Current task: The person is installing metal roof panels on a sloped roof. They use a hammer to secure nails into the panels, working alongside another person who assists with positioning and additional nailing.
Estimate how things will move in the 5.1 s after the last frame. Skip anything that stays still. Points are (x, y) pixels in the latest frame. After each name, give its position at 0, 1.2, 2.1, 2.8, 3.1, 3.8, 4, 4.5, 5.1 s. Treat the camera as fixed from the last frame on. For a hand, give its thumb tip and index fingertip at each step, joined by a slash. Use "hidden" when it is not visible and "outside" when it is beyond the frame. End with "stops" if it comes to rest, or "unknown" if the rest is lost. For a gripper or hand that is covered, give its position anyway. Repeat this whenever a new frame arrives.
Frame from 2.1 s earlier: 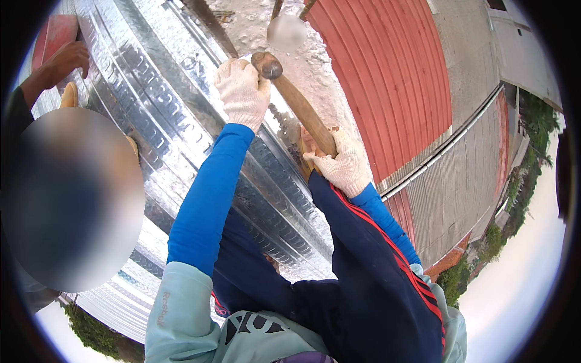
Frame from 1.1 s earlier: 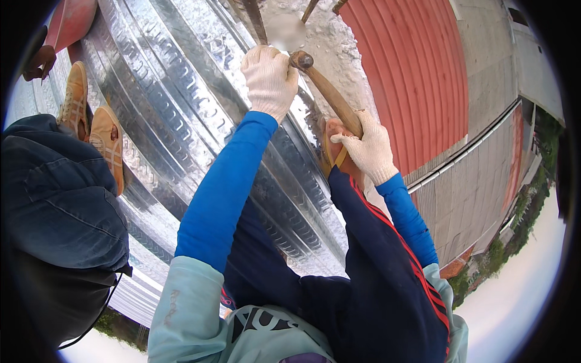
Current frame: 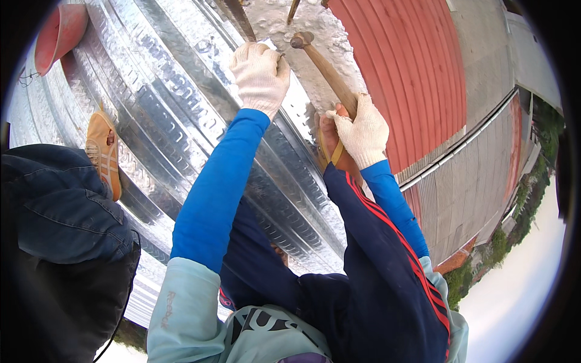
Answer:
wooden-handled hammer: (336, 83) (306, 113) (306, 113) (313, 88) (352, 78) (327, 92) (337, 89) (330, 85) (337, 81)
right hand: (335, 109)/(352, 102) (282, 59)/(284, 51) (286, 58)/(290, 56) (304, 99)/(321, 80) (336, 102)/(351, 62) (323, 112)/(333, 92) (323, 110)/(335, 90) (321, 106)/(335, 90) (326, 103)/(339, 89)

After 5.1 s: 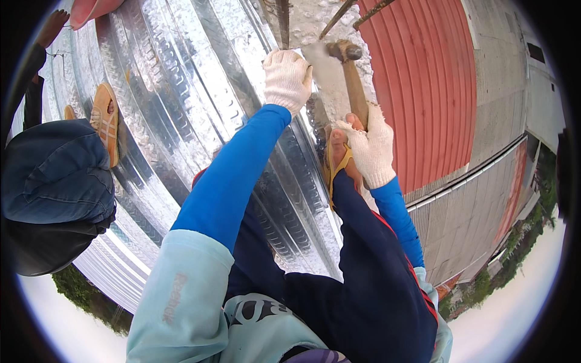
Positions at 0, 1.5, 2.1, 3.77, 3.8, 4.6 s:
wooden-handled hammer: (358, 100) (347, 130) (320, 127) (314, 125) (316, 123) (317, 116)
right hand: (343, 117)/(356, 107) (339, 93)/(345, 95) (297, 126)/(318, 115) stops

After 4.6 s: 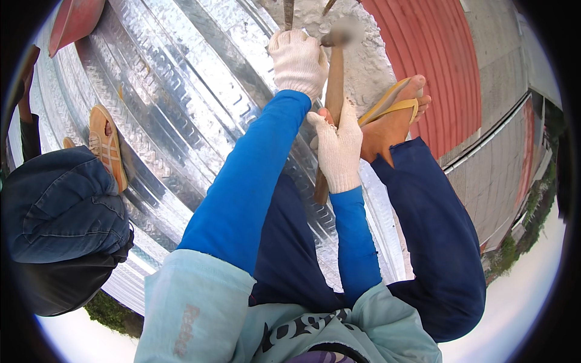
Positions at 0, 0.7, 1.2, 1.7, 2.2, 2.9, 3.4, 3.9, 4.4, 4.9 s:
wooden-handled hammer: (334, 98) (350, 97) (336, 98) (345, 94) (350, 93) (338, 110) stops
right hand: (312, 115)/(333, 96) (318, 116)/(338, 97) (317, 113)/(337, 93) (325, 107)/(334, 99) (339, 83)/(339, 87) (331, 58)/(339, 57) (326, 44)/(321, 41) (320, 43)/(319, 41) (319, 41)/(317, 39) (326, 45)/(323, 40)

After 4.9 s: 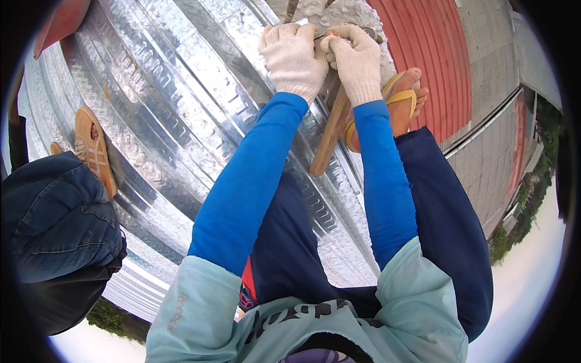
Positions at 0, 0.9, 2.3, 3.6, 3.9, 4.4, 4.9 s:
wooden-handled hammer: (340, 109) (340, 109) (340, 109) (353, 97) (404, 117) (374, 108) (364, 129)
right hand: (328, 38)/(325, 32) (336, 40)/(333, 37) (333, 44)/(332, 41) (332, 91)/(355, 86) (379, 94)/(399, 91) (338, 98)/(366, 88) (355, 124)/(354, 117)

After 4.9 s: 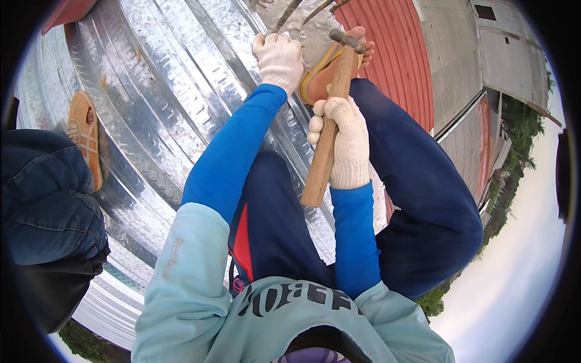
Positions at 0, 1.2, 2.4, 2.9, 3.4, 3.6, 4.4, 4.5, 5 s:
wooden-handled hammer: (337, 100) (319, 99) (336, 86) (312, 92) (323, 88) (336, 86) (316, 96) (319, 90) (321, 87)
right hand: (329, 102)/(327, 99) (302, 120)/(329, 95) (309, 110)/(344, 84) (301, 114)/(332, 83) (303, 114)/(340, 83) (307, 112)/(341, 82) (296, 113)/(328, 84) (296, 114)/(330, 86) (299, 111)/(339, 87)

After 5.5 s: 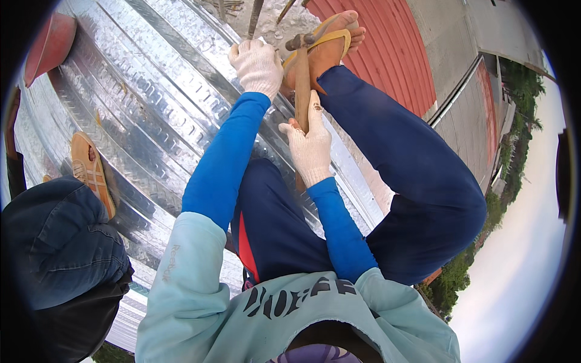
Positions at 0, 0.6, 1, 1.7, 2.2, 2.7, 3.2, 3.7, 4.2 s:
wooden-handled hammer: (302, 98) (304, 96) (305, 93) (298, 102) (314, 96) (295, 99) (294, 96) (325, 100) (289, 101)
left hand: (279, 55)/(272, 55) (279, 54)/(271, 53) (276, 54)/(271, 51) (252, 80)/(261, 50) (252, 80)/(256, 41) stops
right hand: (293, 124)/(317, 93) (281, 121)/(310, 89) (277, 124)/(315, 90) (278, 128)/(310, 93) (283, 125)/(317, 93) (284, 123)/(314, 91) (278, 125)/(308, 91) (285, 127)/(320, 97) (275, 123)/(302, 88)

